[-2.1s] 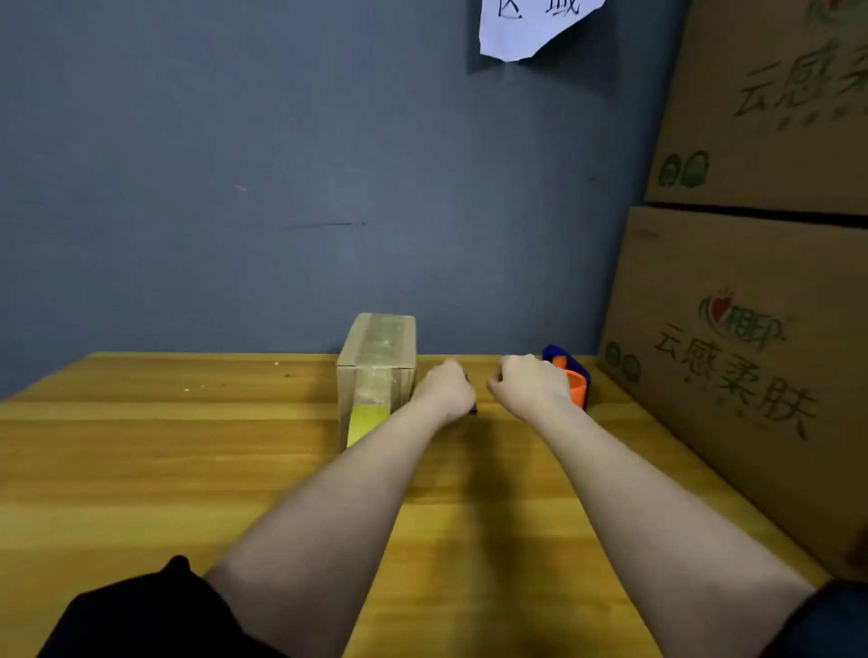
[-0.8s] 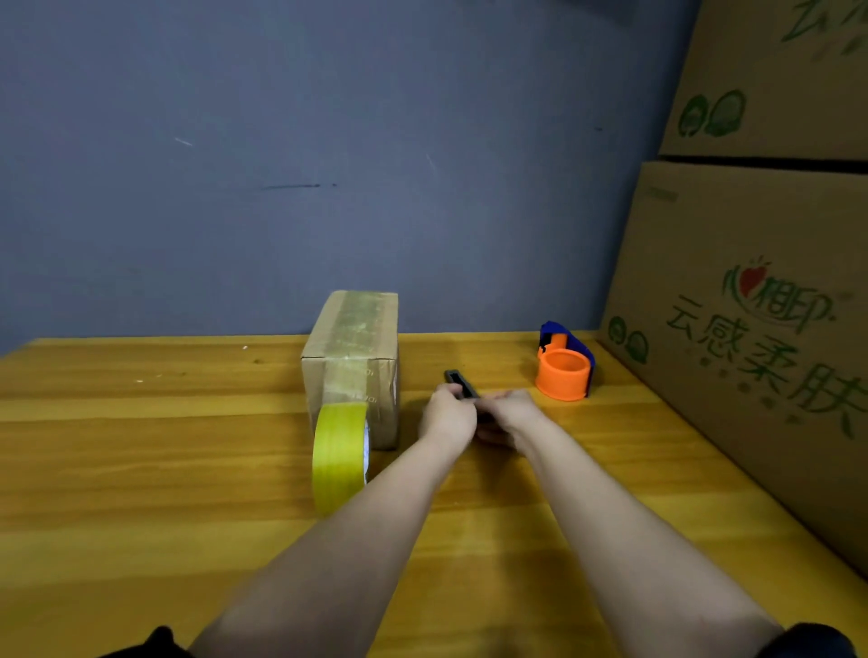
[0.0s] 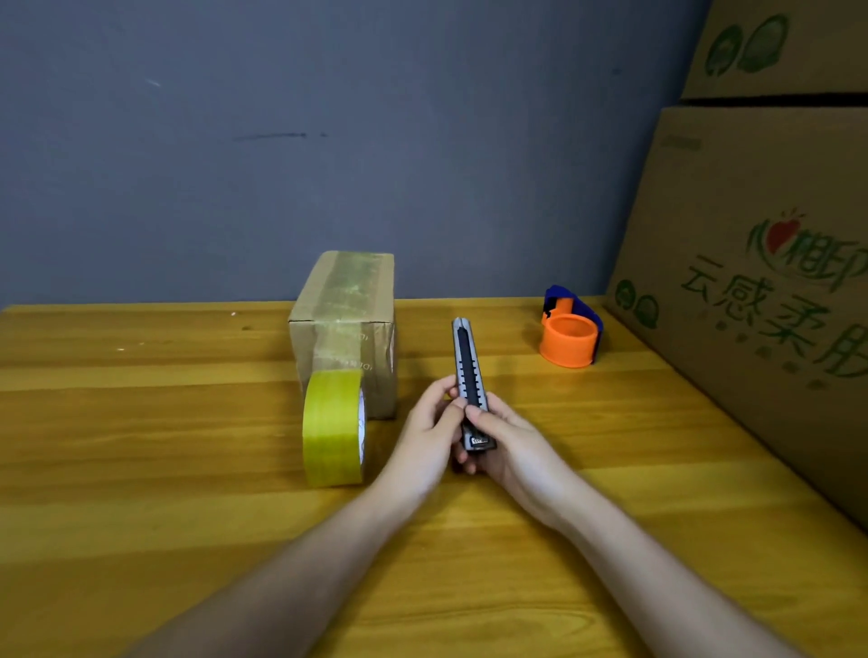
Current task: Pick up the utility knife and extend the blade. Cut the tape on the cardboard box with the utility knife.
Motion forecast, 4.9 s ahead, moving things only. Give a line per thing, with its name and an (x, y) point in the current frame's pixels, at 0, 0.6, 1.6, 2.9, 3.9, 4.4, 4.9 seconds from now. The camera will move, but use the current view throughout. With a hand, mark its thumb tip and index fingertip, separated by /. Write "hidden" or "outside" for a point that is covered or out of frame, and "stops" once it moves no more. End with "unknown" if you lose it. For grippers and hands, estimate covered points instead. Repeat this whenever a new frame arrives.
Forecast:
black and silver utility knife: (471, 385) (464, 379) (476, 382) (505, 388) (405, 358) (410, 371) (391, 363)
left hand: (463, 396)/(476, 378) (463, 392)/(483, 383) (473, 399)/(501, 387) (479, 406)/(492, 377) (336, 391)/(305, 300) (342, 385)/(314, 299) (342, 388)/(312, 302)
right hand: (461, 407)/(448, 401) (470, 397)/(456, 409) (478, 393)/(468, 416) (496, 383)/(483, 391) (397, 356)/(378, 363) (401, 369)/(386, 376) (393, 376)/(378, 339)

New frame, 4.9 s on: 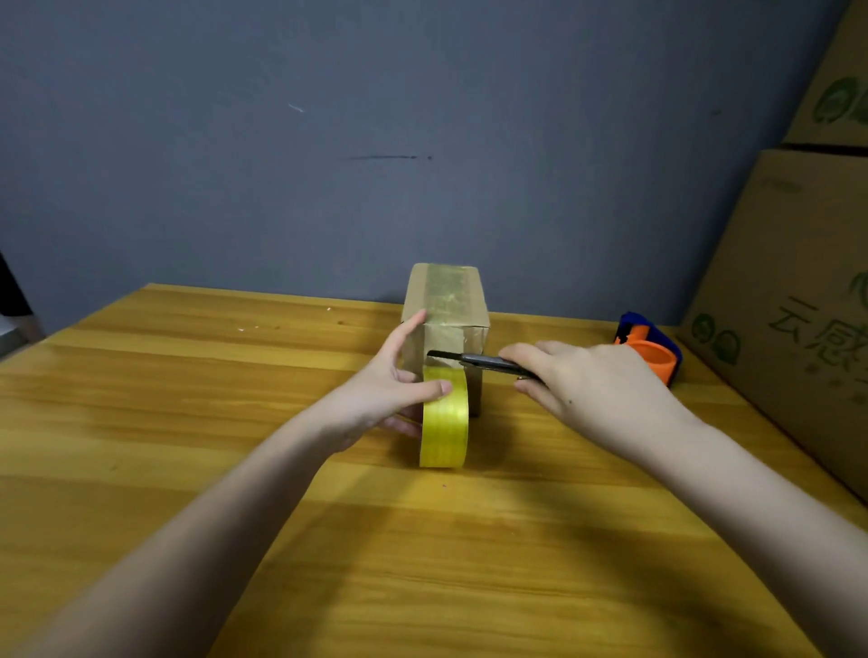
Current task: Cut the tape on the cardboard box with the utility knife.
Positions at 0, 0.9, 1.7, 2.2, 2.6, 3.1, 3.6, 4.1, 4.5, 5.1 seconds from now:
black and silver utility knife: (505, 366) (476, 372) (483, 375) (480, 376) (485, 375) (489, 376) (487, 366) (491, 367) (487, 375) (494, 366)
right hand: (507, 378)/(492, 345) (549, 393)/(507, 368) (572, 400)/(517, 373) (566, 401)/(515, 372) (569, 394)/(516, 372) (578, 398)/(519, 369) (522, 391)/(511, 364) (513, 379)/(499, 349) (550, 398)/(514, 369) (517, 382)/(504, 356)

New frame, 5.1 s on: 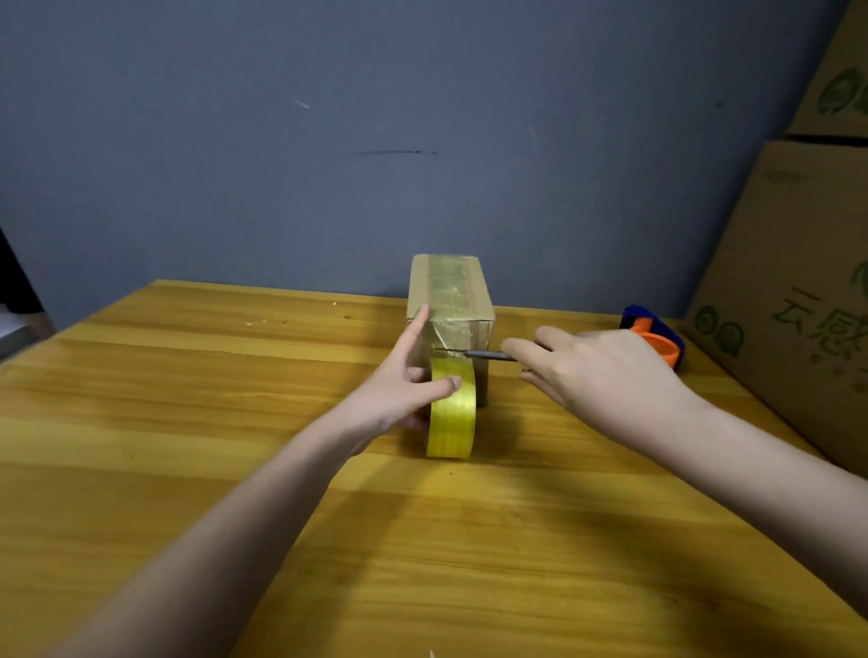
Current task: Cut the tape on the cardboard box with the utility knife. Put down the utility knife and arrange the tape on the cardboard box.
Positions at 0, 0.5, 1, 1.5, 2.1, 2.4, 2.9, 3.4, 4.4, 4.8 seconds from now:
black and silver utility knife: (500, 355) (494, 360) (500, 365) (521, 361) (554, 389) (591, 400) (667, 415) (669, 432) (674, 455) (674, 455)
yellowish packing tape roll: (453, 408) (450, 409) (452, 410) (454, 408) (459, 418) (502, 425) (610, 417) (618, 404) (592, 395) (592, 395)
left hand: (464, 378)/(429, 300) (461, 379)/(426, 301) (464, 378)/(426, 300) (464, 378)/(421, 300) (461, 357)/(441, 326) (476, 379)/(488, 359) (618, 457)/(603, 450) (621, 446)/(632, 432) (465, 338)/(468, 314) (448, 330)/(462, 295)
right hand: (523, 370)/(511, 345) (514, 363)/(500, 346) (558, 380)/(521, 355) (556, 376)/(537, 354) (549, 398)/(550, 378) (583, 414)/(585, 406) (661, 421)/(670, 420) (672, 430)/(673, 420) (515, 333)/(515, 338) (487, 329)/(491, 328)

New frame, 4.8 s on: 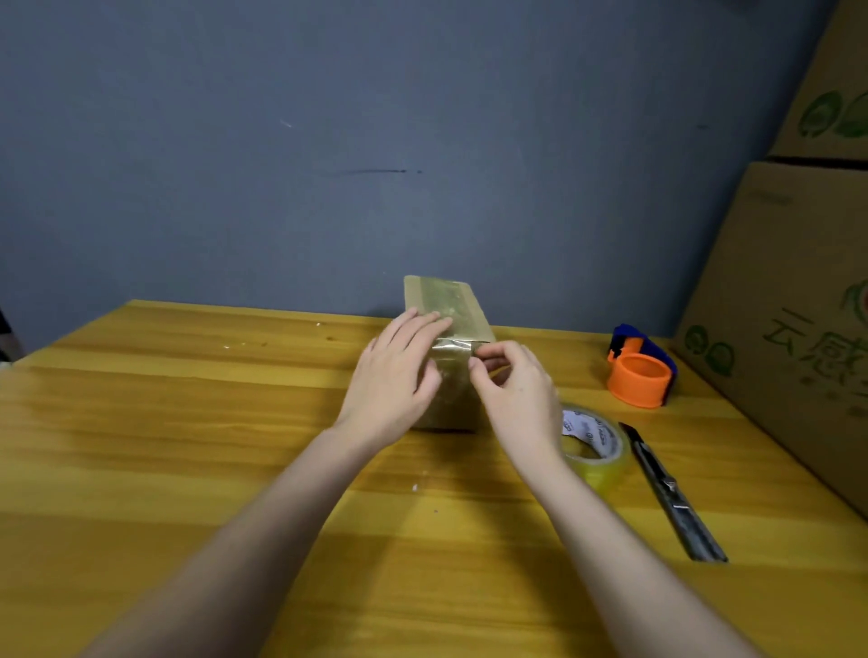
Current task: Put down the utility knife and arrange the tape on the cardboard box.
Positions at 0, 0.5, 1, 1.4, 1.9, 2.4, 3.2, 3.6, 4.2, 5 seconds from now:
left hand: (431, 358)/(447, 319) (427, 356)/(446, 326) (445, 339)/(446, 332) (439, 352)/(443, 329) (437, 353)/(443, 329) (436, 363)/(443, 326) (452, 362)/(442, 332) (451, 374)/(443, 329) (453, 351)/(443, 331) (437, 350)/(443, 330)
right hand: (473, 355)/(477, 354) (465, 350)/(460, 360) (461, 363)/(456, 374) (457, 360)/(455, 382) (446, 343)/(448, 317) (449, 366)/(450, 316) (455, 354)/(451, 318) (452, 376)/(451, 319) (459, 348)/(451, 318) (442, 354)/(452, 322)

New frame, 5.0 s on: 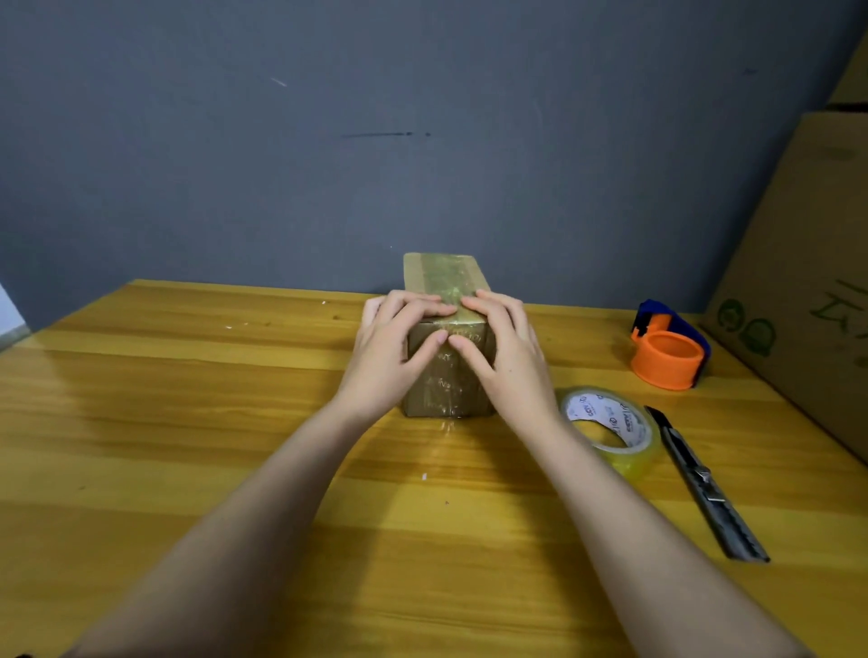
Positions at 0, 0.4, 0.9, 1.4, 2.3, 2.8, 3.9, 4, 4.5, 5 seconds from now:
left hand: (447, 330)/(453, 308) (443, 356)/(450, 306) (443, 323)/(454, 307) (441, 350)/(453, 306) (438, 346)/(452, 305) (459, 324)/(452, 310) (465, 321)/(448, 313) (464, 324)/(449, 313) (465, 351)/(446, 308) (454, 326)/(454, 309)
right hand: (452, 334)/(463, 299) (445, 359)/(465, 298) (452, 323)/(463, 301) (439, 362)/(466, 298) (443, 355)/(464, 300) (464, 328)/(462, 300) (474, 322)/(463, 299) (474, 325)/(463, 299) (468, 354)/(467, 298) (464, 326)/(463, 301)

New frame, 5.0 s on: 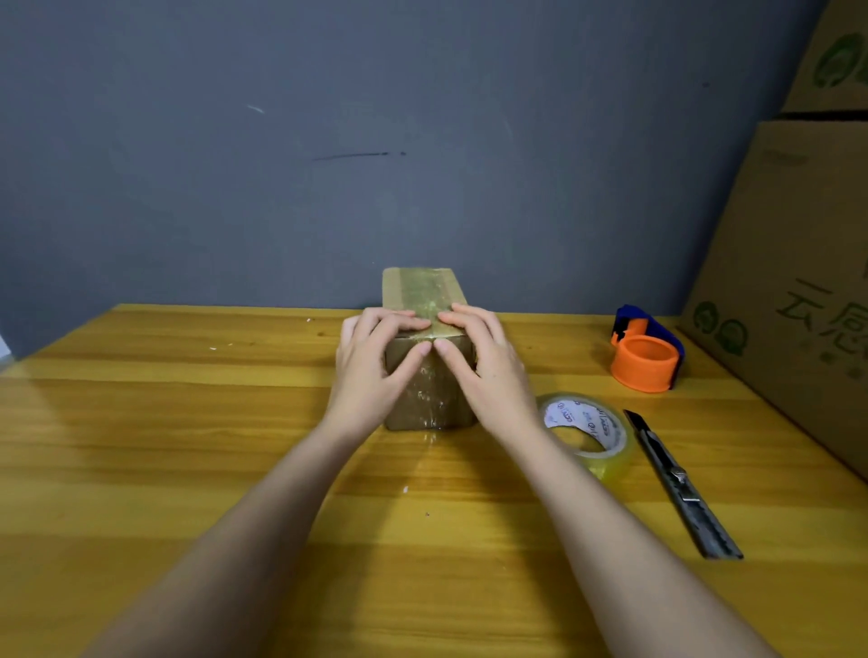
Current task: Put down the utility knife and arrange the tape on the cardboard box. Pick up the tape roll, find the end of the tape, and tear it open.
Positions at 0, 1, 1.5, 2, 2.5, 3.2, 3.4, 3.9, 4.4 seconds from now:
yellowish packing tape roll: (585, 436) (585, 436) (585, 436) (585, 436) (585, 436) (574, 424) (567, 421) (572, 431) (565, 427)
left hand: (428, 339)/(429, 322) (414, 341)/(428, 319) (416, 378)/(430, 318) (427, 358)/(430, 317) (576, 482)/(574, 419) (588, 447)/(566, 440) (575, 438)/(550, 439) (568, 430)/(587, 435) (558, 423)/(572, 421)
right hand: (439, 339)/(438, 314) (432, 347)/(441, 313) (429, 386)/(439, 311) (428, 355)/(439, 306) (597, 369)/(574, 357) (596, 380)/(579, 355) (603, 380)/(565, 360) (603, 372)/(562, 358) (569, 401)/(572, 345)

